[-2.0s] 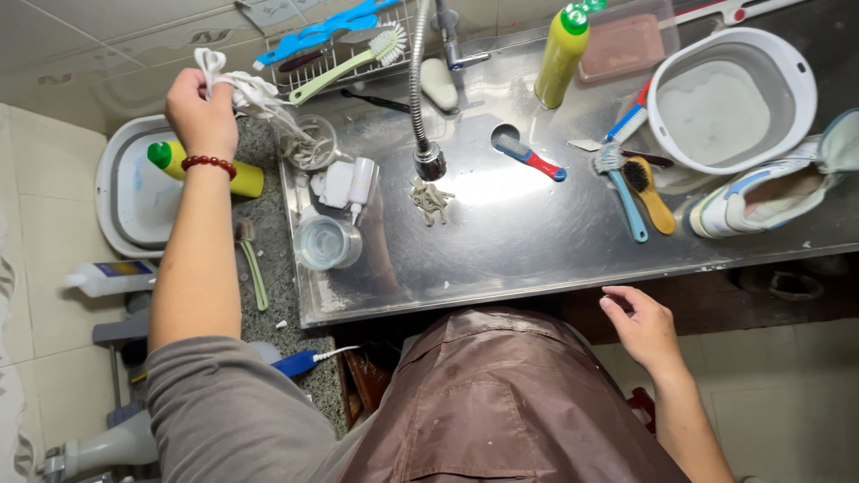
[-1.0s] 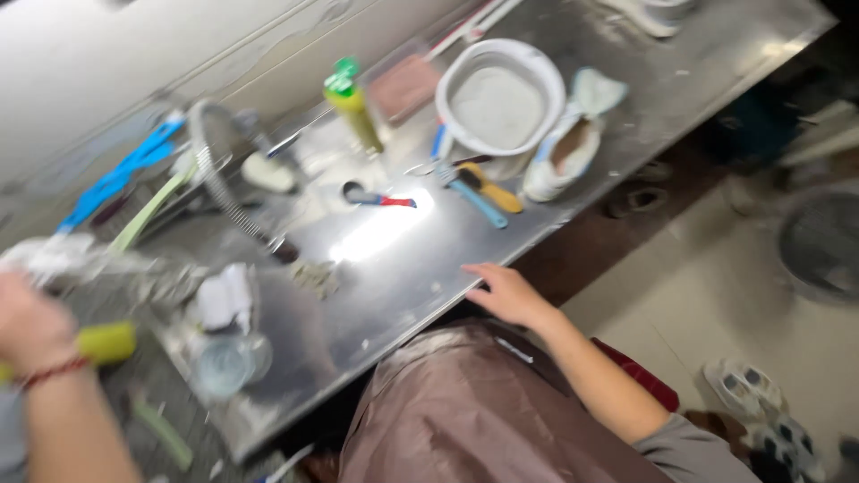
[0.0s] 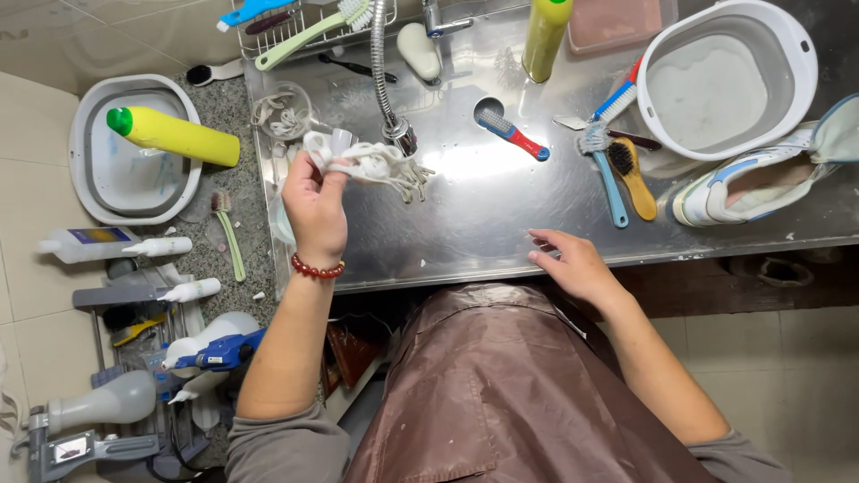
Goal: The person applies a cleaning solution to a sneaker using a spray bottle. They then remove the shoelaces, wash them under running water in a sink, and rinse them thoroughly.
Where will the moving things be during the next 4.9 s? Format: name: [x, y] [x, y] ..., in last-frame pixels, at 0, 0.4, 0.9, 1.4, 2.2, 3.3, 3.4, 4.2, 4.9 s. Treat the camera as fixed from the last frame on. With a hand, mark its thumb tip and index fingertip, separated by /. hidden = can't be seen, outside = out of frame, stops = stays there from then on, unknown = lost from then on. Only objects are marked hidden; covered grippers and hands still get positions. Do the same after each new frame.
white shoelaces: [360, 158] [426, 199] [464, 227] [502, 206] [488, 198] [495, 204] stops
beige shoelace: [412, 181] [412, 181] [412, 181] [412, 181] [412, 181] [423, 175] [432, 185] [441, 219] [427, 210]
left hand: [345, 164]/[342, 162] [426, 205]/[420, 202] [443, 265]/[447, 257] [409, 259]/[412, 254] [368, 221]/[361, 218] [421, 177]/[416, 170] [427, 184]/[422, 177] [416, 204]/[431, 201] [442, 228]/[422, 192]
right hand: [533, 254]/[533, 230] [527, 249]/[526, 226] [484, 249]/[478, 220] [517, 209]/[517, 201] [487, 225]/[481, 213] [510, 246]/[509, 225] [510, 241]/[512, 221] [469, 203]/[466, 203] [438, 215]/[438, 204]

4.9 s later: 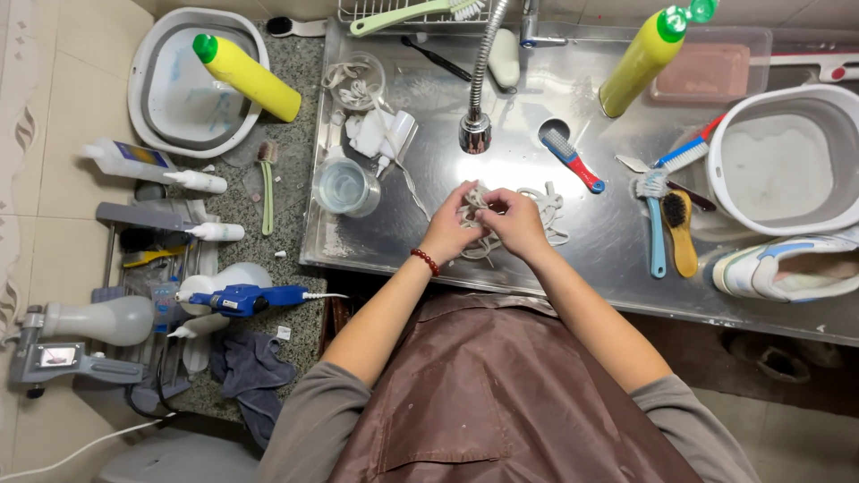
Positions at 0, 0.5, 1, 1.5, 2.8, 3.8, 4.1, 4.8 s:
white shoelaces: [540, 215] [540, 215] [540, 215] [540, 215] [540, 215] [495, 226] [502, 218] [514, 214]
beige shoelace: [475, 204] [447, 209] [442, 208] [438, 216] [405, 234] [402, 231] [400, 233] [398, 225]
left hand: [484, 226]/[473, 186] [454, 218]/[450, 204] [442, 220]/[440, 205] [441, 225]/[439, 210] [404, 239]/[396, 227] [405, 234]/[397, 222] [404, 236]/[395, 224] [402, 228]/[392, 215]
right hand: [483, 212]/[485, 202] [469, 208]/[474, 193] [446, 198]/[449, 189] [448, 185]/[454, 181] [351, 56]/[345, 54] [471, 188]/[467, 180] [477, 175]/[475, 163] [474, 186]/[480, 184]

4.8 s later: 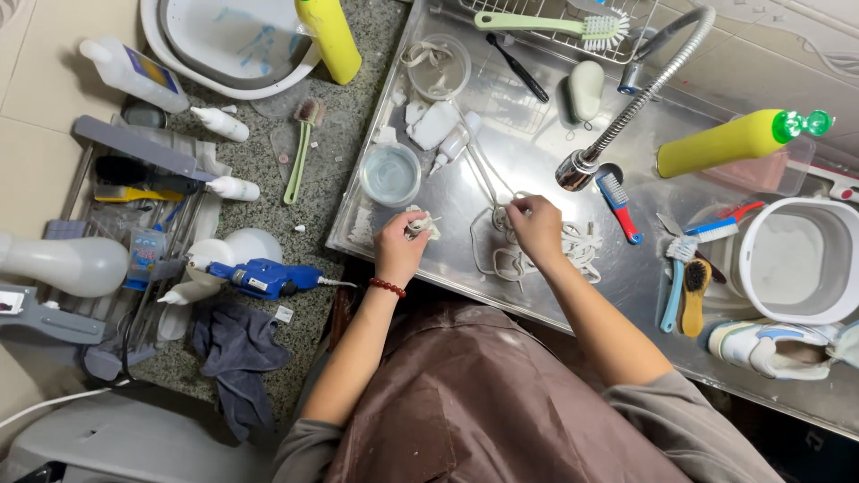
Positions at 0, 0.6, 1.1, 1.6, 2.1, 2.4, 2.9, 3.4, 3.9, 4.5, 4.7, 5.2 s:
white shoelaces: [537, 246] [506, 246] [551, 252] [569, 254] stops
beige shoelace: [421, 225] [429, 230] [440, 216] [450, 90] [451, 57] [454, 52] [469, 43] [467, 75] [471, 74] [469, 66] [471, 60] [487, 42]
left hand: [428, 232]/[423, 216] [435, 235]/[432, 218] [447, 220]/[444, 202] [460, 102]/[464, 82] [440, 64]/[448, 51] [445, 44]/[451, 35] [467, 24]/[471, 13] [450, 36]/[459, 32] [444, 62]/[450, 55] [452, 33]/[448, 36] [449, 3]/[445, 2] outside
right hand: [509, 208]/[514, 206] [448, 138]/[465, 98] [515, 190]/[517, 184] [580, 288]/[601, 275] [589, 306]/[610, 298] stops

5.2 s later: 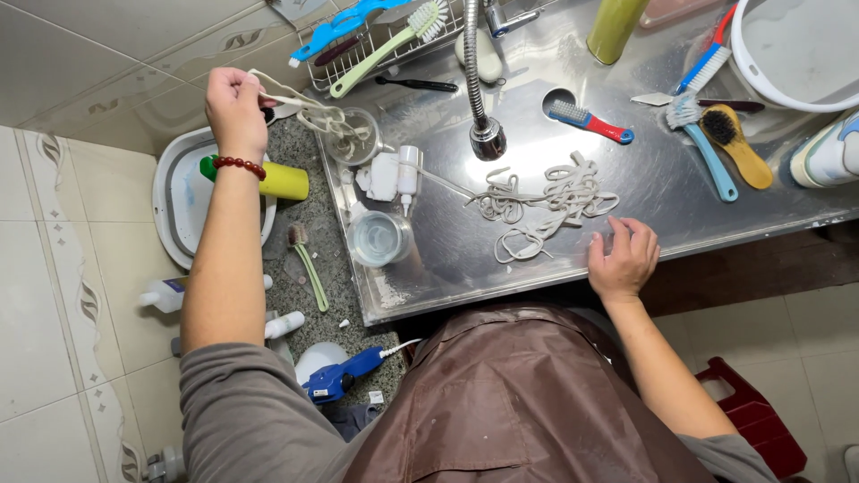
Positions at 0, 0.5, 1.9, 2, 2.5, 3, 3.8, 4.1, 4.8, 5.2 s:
white shoelaces: [553, 200] [553, 200] [553, 200] [553, 200] [553, 200] [553, 200] [553, 200] [553, 200] [553, 200] [529, 217]
beige shoelace: [326, 118] [306, 108] [299, 119] [298, 118] [313, 121] [349, 130] [350, 129] [353, 144] stops
left hand: [253, 77]/[252, 80] [190, 44]/[194, 51] [174, 27]/[171, 31] [174, 30]/[170, 31] [195, 47]/[190, 39] [300, 100]/[298, 92] [346, 142]/[332, 145] [341, 153]/[332, 148] [365, 135]/[364, 132] [491, 222]/[487, 197]
right hand: [595, 236]/[611, 219] [594, 236]/[609, 219] [573, 227]/[583, 208] [574, 229]/[584, 211] [584, 231]/[593, 215] [584, 228]/[594, 215] [579, 226]/[589, 215] [582, 226]/[592, 216] [557, 222]/[573, 187] [566, 212]/[560, 199]

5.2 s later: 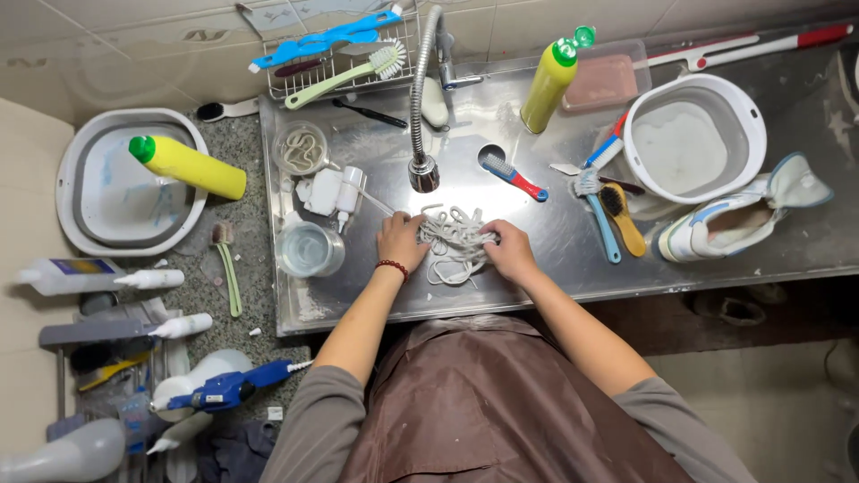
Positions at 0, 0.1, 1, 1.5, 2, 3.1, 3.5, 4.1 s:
white shoelaces: [455, 241] [462, 243] [456, 248] [456, 248] [465, 224] [470, 211] stops
flexible chrome faucet: [416, 107] [416, 107] [416, 107] [453, 120] [452, 108] stops
left hand: [422, 242]/[421, 218] [424, 242]/[423, 225] [415, 208]/[425, 209] [450, 237]/[442, 219] [461, 209]/[466, 213] [457, 195]/[462, 195] [464, 200]/[465, 196] [461, 189]/[470, 184]
right hand: [489, 243]/[485, 231] [494, 237]/[491, 225] [446, 102]/[448, 78] [458, 187]/[444, 167] [480, 178]/[468, 170] [485, 181]/[471, 193] [471, 188]/[463, 180] [474, 185]/[465, 175]

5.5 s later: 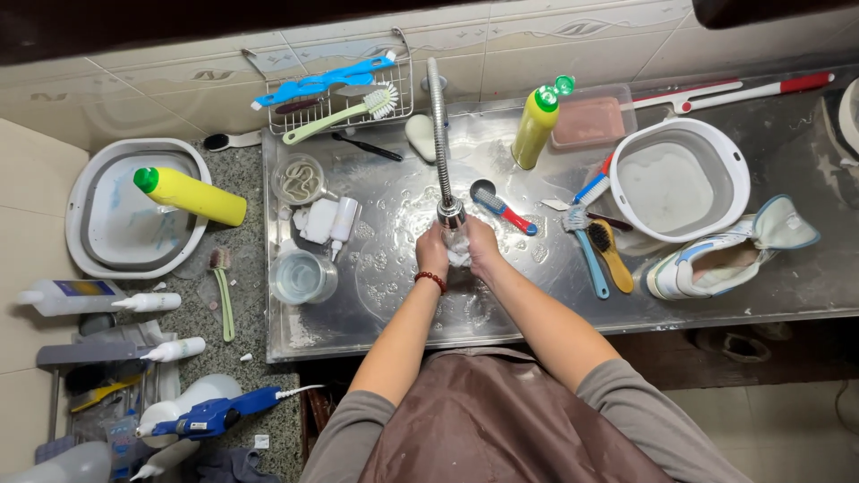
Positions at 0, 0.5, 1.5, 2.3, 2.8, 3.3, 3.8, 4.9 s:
white shoelaces: [456, 248] [466, 247] [466, 243] [455, 255] [419, 245] [417, 265] [423, 268] [466, 256]
red and blue scrub brush: [505, 211] [505, 211] [505, 211] [505, 211] [492, 205] [465, 252] [468, 259] [581, 248]
left hand: [439, 224]/[447, 234] [460, 232]/[463, 232] [460, 240]/[461, 232] [453, 232]/[454, 231] [428, 243]/[426, 241] [424, 283]/[407, 270] [427, 287]/[421, 264] [466, 218]/[469, 222]
right hand: [459, 216]/[452, 221] [471, 211]/[456, 215] [475, 217]/[475, 213] [466, 221]/[443, 228] [507, 221]/[509, 201] [459, 243]/[451, 234] [455, 225]/[447, 235] [527, 228]/[529, 207]

